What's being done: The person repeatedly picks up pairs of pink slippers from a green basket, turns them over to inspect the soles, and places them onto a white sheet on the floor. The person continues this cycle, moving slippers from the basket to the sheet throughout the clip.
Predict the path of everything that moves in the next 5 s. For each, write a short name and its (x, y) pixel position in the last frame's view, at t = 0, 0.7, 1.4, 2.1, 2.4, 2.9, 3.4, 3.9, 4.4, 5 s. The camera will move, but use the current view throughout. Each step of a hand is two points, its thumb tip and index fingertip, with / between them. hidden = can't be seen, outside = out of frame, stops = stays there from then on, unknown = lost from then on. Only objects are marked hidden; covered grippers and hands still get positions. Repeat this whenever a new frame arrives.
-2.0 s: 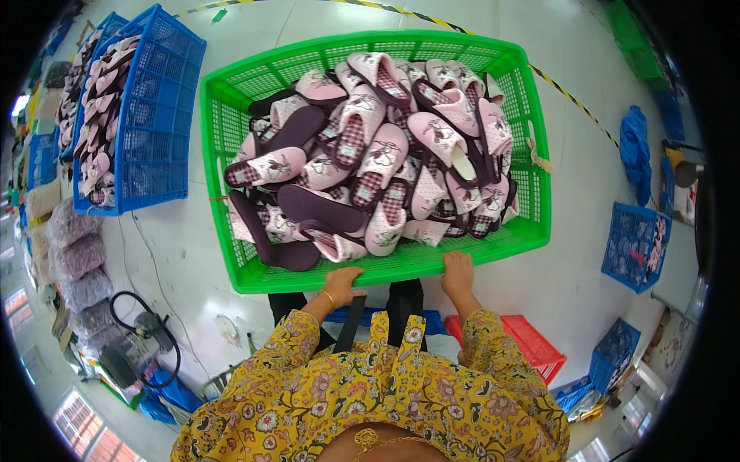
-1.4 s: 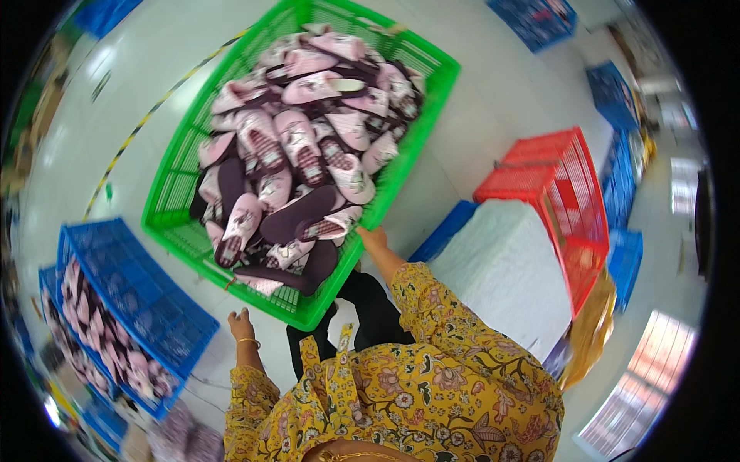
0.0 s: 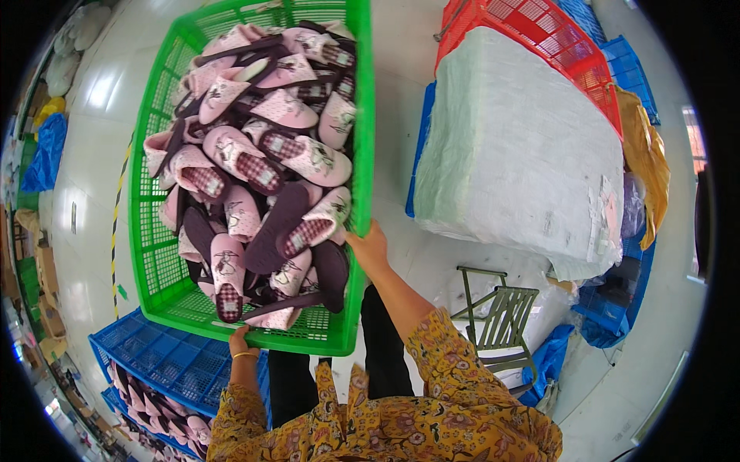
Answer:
green plastic basket: (254, 173) (285, 192) (284, 175) stops
pink slipper with plaid insole: (165, 148) (165, 148) (165, 148) (161, 147) (173, 143) (194, 134) (221, 130) (338, 123) (340, 118) (329, 125)
pink slipper with plaid insole: hidden hidden (202, 81) (202, 81) (202, 81) (202, 81) (202, 81) (211, 74) (195, 84) (253, 141)
left hand: (244, 325)/(244, 325) (267, 327)/(263, 326) (202, 304)/(201, 305) (194, 297)/(193, 300) (194, 298)/(194, 300) (196, 298)/(195, 301) (171, 257)/(166, 253) (201, 87)/(193, 87) (199, 95)/(191, 112) (279, 179)/(272, 165)
right hand: (346, 231)/(360, 223) (369, 220)/(385, 216) (371, 214)/(396, 207) (168, 150)/(169, 129) (174, 155)/(176, 144) (200, 147)/(209, 139) (227, 143)/(238, 138) (346, 145)/(343, 136) (343, 142)/(338, 131) (328, 134)/(340, 141)

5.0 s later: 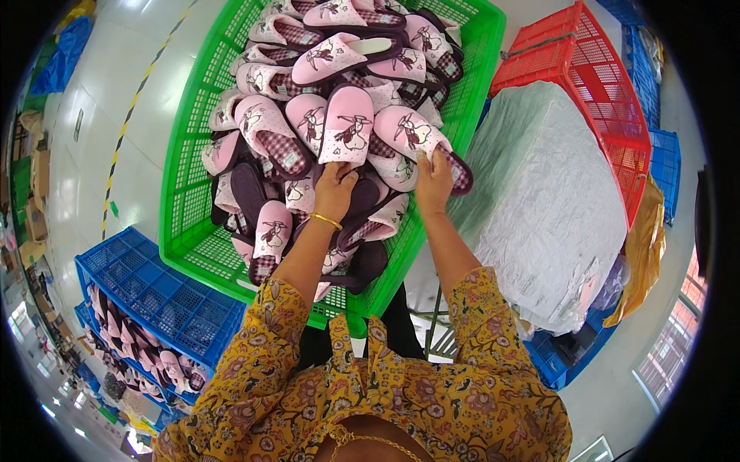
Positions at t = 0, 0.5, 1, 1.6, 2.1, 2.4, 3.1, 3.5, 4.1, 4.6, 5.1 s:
pink slipper with plaid insole: (422, 146) (389, 121) (409, 151) (347, 192) (333, 193) stops
pink slipper with plaid insole: (271, 239) (271, 239) (275, 238) (263, 241) (219, 258) stops
pink slipper with purple sole: (247, 191) (247, 191) (247, 191) (247, 191) (247, 191) (257, 192) (226, 202) (226, 213) (215, 226) stops
pink slipper with plaid insole: hidden hidden hidden hidden hidden hidden (211, 194) (211, 194) (211, 194) (221, 201) (184, 220)
left hand: (354, 175)/(349, 156) (345, 200)/(344, 190) (285, 263)/(279, 258) (285, 248)/(289, 252) (241, 209)/(242, 207) (255, 194)/(256, 196) (219, 208)/(240, 199) (208, 212)/(227, 200) (209, 233)/(214, 234) (201, 249)/(199, 249) (200, 247)/(200, 249)
right hand: (419, 154)/(426, 164) (386, 144)/(392, 147) (405, 176)/(411, 178) (346, 212)/(354, 206) (274, 200)/(280, 183) (264, 196)/(280, 186) (238, 211)/(250, 196) (233, 238)/(237, 238) (258, 198)/(257, 185) (256, 197)/(263, 185) (232, 201)/(237, 202)

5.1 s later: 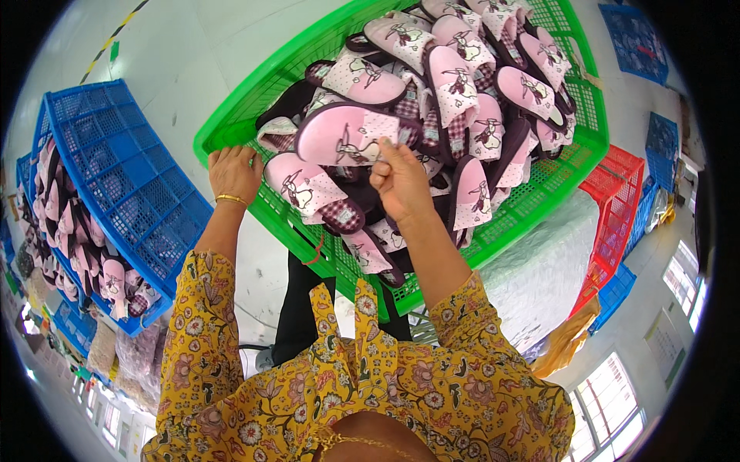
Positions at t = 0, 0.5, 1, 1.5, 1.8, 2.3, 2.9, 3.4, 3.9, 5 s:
pink slipper with plaid insole: (356, 135) (383, 184) (362, 181) (361, 173) (361, 173) (361, 173) (361, 173) (361, 173) (378, 176) (380, 224)
pink slipper with plaid insole: hidden hidden (369, 135) (369, 135) (368, 132) (368, 137) (452, 167) (414, 189) (419, 182) (451, 223)
left hand: (257, 155)/(252, 156) (254, 154)/(248, 155) (251, 154)/(247, 156) (253, 154)/(248, 155) (257, 153)/(251, 153) (254, 152)/(249, 153) (255, 149)/(251, 151) (255, 151)/(250, 151) (380, 159)/(363, 137) (357, 209)/(360, 188)
right hand: (384, 141)/(385, 144) (391, 194)/(391, 194) (390, 191)/(398, 189) (377, 148)/(385, 152) (373, 140)/(373, 145) (367, 144)/(379, 145) (471, 166)/(476, 137) (419, 152)/(424, 131) (409, 214)/(426, 194) (421, 232)/(440, 209)

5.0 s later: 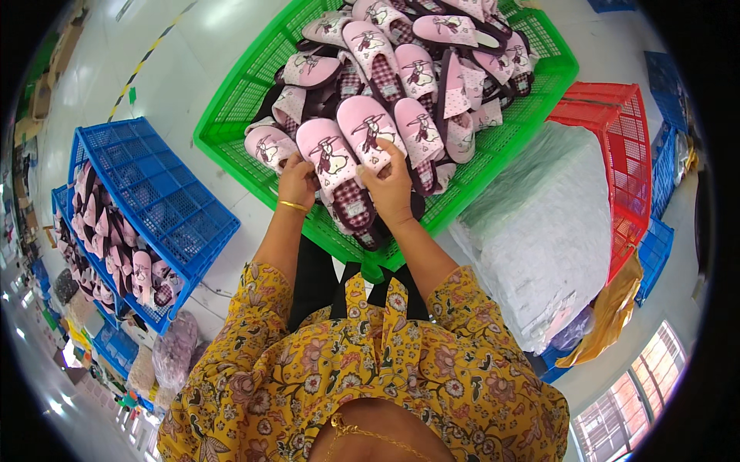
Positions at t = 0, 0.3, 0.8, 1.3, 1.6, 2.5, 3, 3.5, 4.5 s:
pink slipper with plaid insole: (334, 171) (339, 206) (353, 202) (346, 200) (349, 201) (352, 209) (359, 216) hidden hidden
pink slipper with plaid insole: (372, 141) (376, 179) (385, 180) (379, 179) (376, 178) (385, 181) stops
pair of pink slippers: (355, 76) (355, 76) (355, 76) (355, 76) (355, 82) (336, 130) (316, 183) (323, 190) (370, 232)
left hand: (314, 163)/(314, 146) (320, 197)/(323, 179) (300, 122)/(295, 115) (332, 90)/(321, 93) (356, 89)/(342, 99) (336, 160)/(315, 152) (311, 221)/(292, 210) (318, 229)/(303, 220) (323, 279)/(331, 263)
right hand: (365, 167)/(379, 144) (352, 219)/(362, 182) (376, 210)/(371, 188) (373, 212)/(365, 191) (371, 213)/(363, 190) (370, 211)/(364, 190) (370, 209)/(366, 188) (328, 226)/(336, 204) (355, 233)/(376, 216)

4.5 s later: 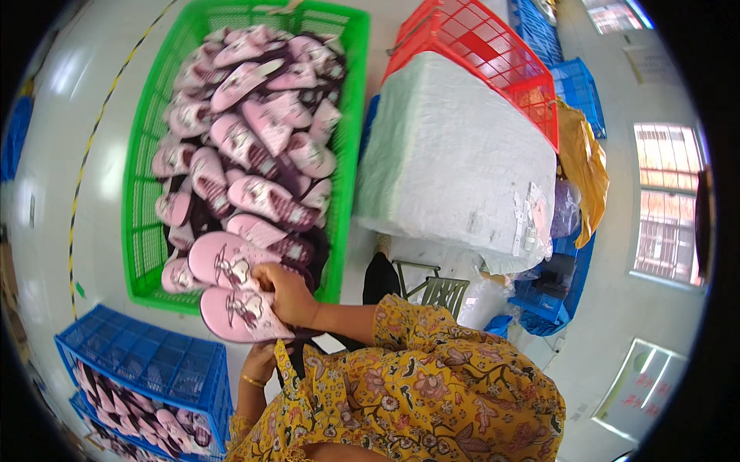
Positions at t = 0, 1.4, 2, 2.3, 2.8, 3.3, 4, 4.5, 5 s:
pair of pink slippers: (249, 289) (484, 163) hidden hidden hidden hidden (548, 168) (554, 156) (554, 161)
left hand: (275, 346)/(278, 329) (418, 161)/(409, 144) (420, 161)/(411, 143) (417, 159)/(407, 141) (408, 157)/(398, 138) (400, 156)/(389, 140) unknown
right hand: (254, 295)/(259, 272) (474, 185)/(478, 174) unknown

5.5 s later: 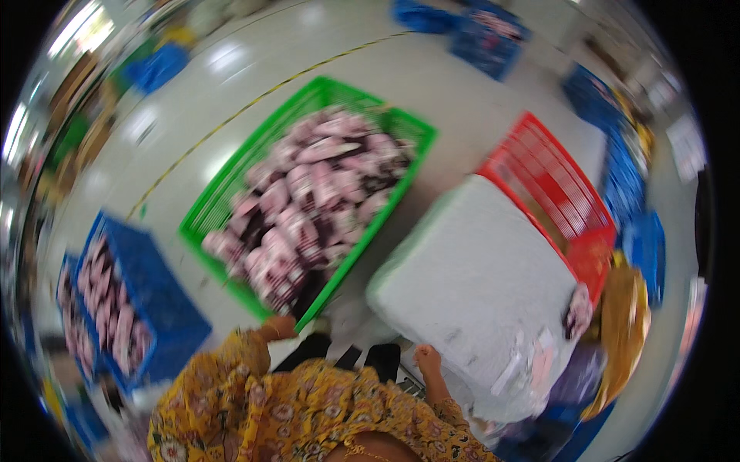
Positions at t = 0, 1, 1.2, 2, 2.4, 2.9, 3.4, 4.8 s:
left hand: (299, 337)/(291, 330) (251, 378)/(247, 383) (230, 381)/(228, 385) (126, 343)/(128, 345) (113, 315)/(112, 316) (111, 306)/(113, 311) (99, 319)/(99, 312) (110, 324)/(109, 317)
right hand: (416, 349)/(418, 348) (374, 297)/(373, 295) (348, 303)/(349, 303) (224, 282)/(226, 281) (232, 316)/(233, 318) (185, 333)/(190, 331) (145, 293)/(151, 284) unknown

